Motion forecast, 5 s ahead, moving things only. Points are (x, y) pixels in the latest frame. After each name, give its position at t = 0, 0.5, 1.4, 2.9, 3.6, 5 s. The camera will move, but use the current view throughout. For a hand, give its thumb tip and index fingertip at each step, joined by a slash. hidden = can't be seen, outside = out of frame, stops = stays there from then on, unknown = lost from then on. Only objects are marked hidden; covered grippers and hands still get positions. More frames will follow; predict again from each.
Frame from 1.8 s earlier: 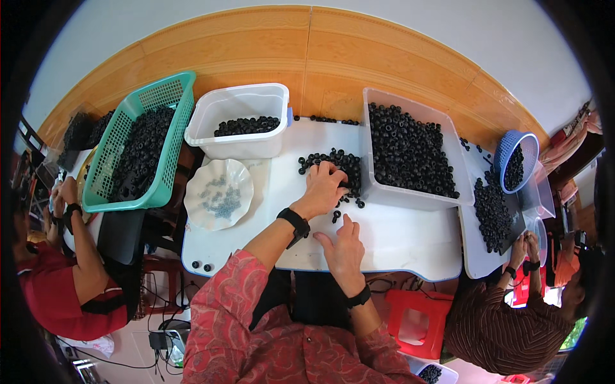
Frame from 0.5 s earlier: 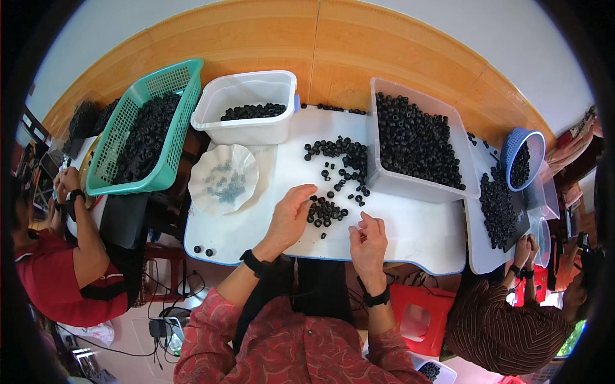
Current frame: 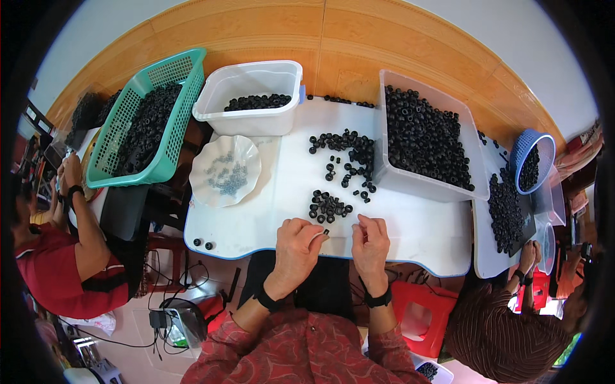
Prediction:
white scalloped plate: (226, 171) (226, 171) (226, 171) (228, 179) (234, 176) (195, 191)
small black plastic wheel: (326, 231) (325, 229) (305, 242) (295, 220) (295, 218) (297, 215)
pile of tiny translucent blue rings: (228, 176) (228, 176) (228, 176) (240, 186) (262, 192) (275, 196)
left hand: (322, 236)/(321, 230) (326, 235)/(322, 229) (298, 246)/(304, 233) (227, 211)/(235, 212) (237, 217)/(239, 220) (194, 233)/(187, 227)
right hand: (358, 226)/(360, 218) (357, 219)/(355, 205) (307, 248)/(305, 237) (296, 226)/(299, 218) (294, 225)/(299, 218) (298, 222)/(301, 215)

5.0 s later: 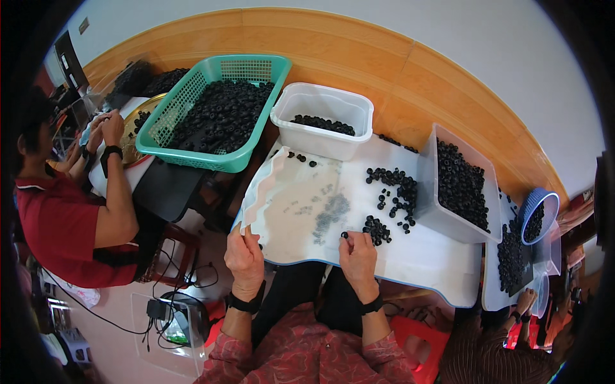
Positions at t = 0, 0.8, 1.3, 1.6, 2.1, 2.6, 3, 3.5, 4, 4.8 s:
small black plastic wheel: (344, 234) (345, 235) (345, 235) (345, 235) (346, 235) (339, 248) (333, 262) (330, 267) (318, 266) (315, 268)
left hand: (248, 230)/(243, 223) (261, 233)/(263, 238) (253, 212)/(261, 217) (257, 209)/(265, 215) (284, 238)/(293, 235) (333, 264)/(340, 255) (326, 258)/(338, 252) (323, 266)/(331, 258) (309, 264)/(318, 257) (308, 266)/(317, 259)
right hand: (344, 241)/(349, 235) (345, 241)/(350, 236) (345, 241)/(350, 236) (346, 240)/(351, 236) (346, 240)/(351, 236) (338, 270)/(342, 260) (340, 269)/(340, 260) (335, 272)/(335, 265) (333, 259)/(333, 254) (358, 234)/(358, 225)

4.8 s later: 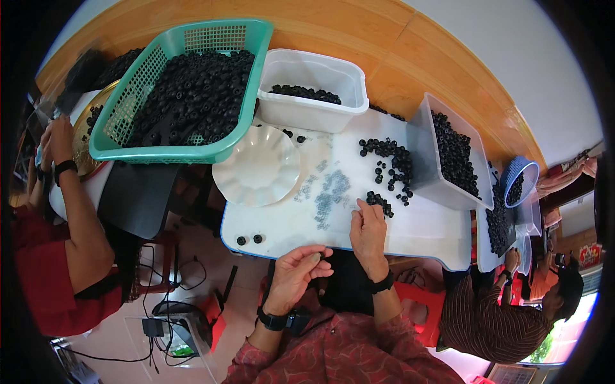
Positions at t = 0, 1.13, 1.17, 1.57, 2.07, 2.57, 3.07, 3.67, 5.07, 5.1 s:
small black plastic wheel: (322, 255) (347, 253) (348, 254) (358, 259) (357, 263) (354, 267) (359, 269) (347, 261) (362, 253) (362, 254)
left hand: (314, 255)/(323, 246) (339, 258)/(343, 240) (340, 259)/(345, 241) (352, 268)/(355, 247) (353, 270)/(355, 253) (351, 272)/(355, 259) (354, 270)/(360, 261) (343, 261)/(349, 255) (354, 254)/(362, 243) (354, 254)/(362, 242)
right hand: (358, 212)/(359, 202) (369, 256)/(369, 247) (371, 258)/(372, 248) (372, 265)/(375, 253) (368, 267)/(370, 260) (363, 272)/(363, 268) (364, 269)/(364, 265) (374, 222)/(380, 223) (376, 255)/(374, 246) (375, 256)/(374, 247)

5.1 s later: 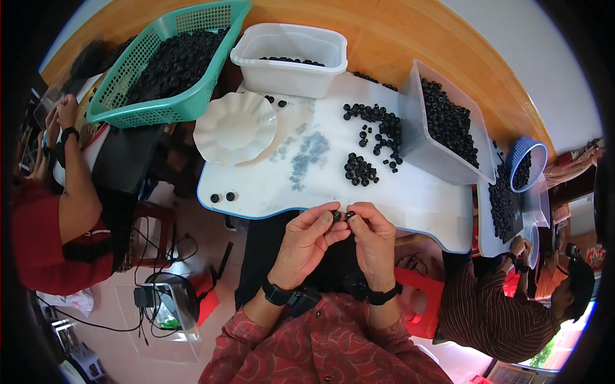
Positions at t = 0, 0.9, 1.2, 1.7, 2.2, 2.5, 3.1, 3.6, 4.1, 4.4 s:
small black plastic wheel: (336, 216) (328, 219) (326, 220) (327, 223) (323, 220) (327, 220) stops
small black plastic wheel part: (350, 215) (329, 233) (329, 236) (333, 229) (337, 219) stops
left hand: (327, 215)/(336, 204) (318, 220)/(325, 206) (316, 223)/(323, 209) (324, 224)/(329, 211) (313, 219)/(324, 208) (315, 219)/(327, 209) (316, 220)/(327, 209) (319, 222)/(324, 211) (319, 224)/(327, 213) (325, 229)/(330, 212)
right hand: (351, 219)/(350, 209) (330, 235)/(331, 228) (330, 237)/(332, 230) (333, 234)/(336, 223) (339, 222)/(338, 214) (338, 222)/(336, 213) (337, 223)/(336, 213) (336, 223)/(337, 214) stops

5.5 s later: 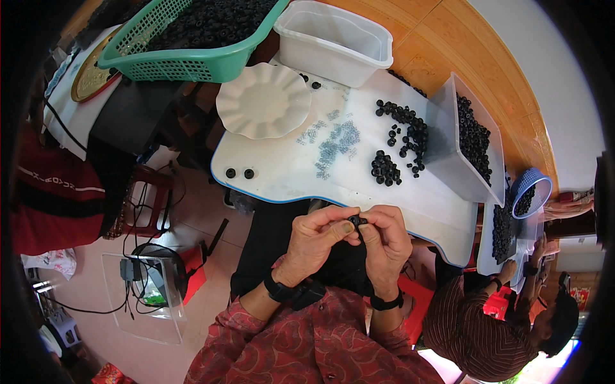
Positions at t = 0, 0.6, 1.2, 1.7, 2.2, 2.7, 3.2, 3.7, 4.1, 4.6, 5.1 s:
small black plastic wheel: (354, 221) (352, 220) (354, 217) (351, 219) (348, 222) (345, 224) (344, 221) (341, 217) (342, 218) (342, 216) (349, 223)
left hand: (349, 226)/(356, 210) (346, 223)/(355, 209) (344, 224)/(350, 213) (344, 226)/(349, 219) (344, 226)/(352, 216) (340, 224)/(349, 217) (347, 223)/(352, 212) (337, 214)/(349, 208) (328, 211)/(348, 206) (334, 210)/(346, 201) (349, 222)/(354, 208)

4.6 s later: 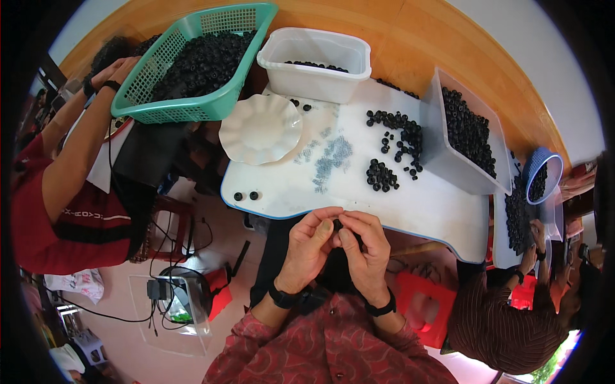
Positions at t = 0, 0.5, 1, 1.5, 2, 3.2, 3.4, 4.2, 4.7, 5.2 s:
small black plastic wheel: (337, 225) (344, 230) (351, 236) (351, 239) hidden (356, 239) (355, 239) (362, 240) (358, 243) (358, 244)
small black plastic wheel part: hidden hidden hidden hidden hidden hidden (364, 239) (369, 247) (372, 251) (372, 251)
left hand: (328, 220)/(341, 210) (344, 229)/(349, 216) (342, 232)/(356, 221) (341, 236)/(354, 225) (350, 241)/(358, 239) (355, 249)/(355, 230) (355, 248)/(355, 229) (354, 246)/(362, 232) (355, 244)/(350, 211) (352, 268)/(359, 226)
right hand: (345, 232)/(345, 218) (352, 238)/(351, 227) (362, 246)/(364, 232) (364, 248)/(368, 237) (355, 251)/(355, 241) unknown

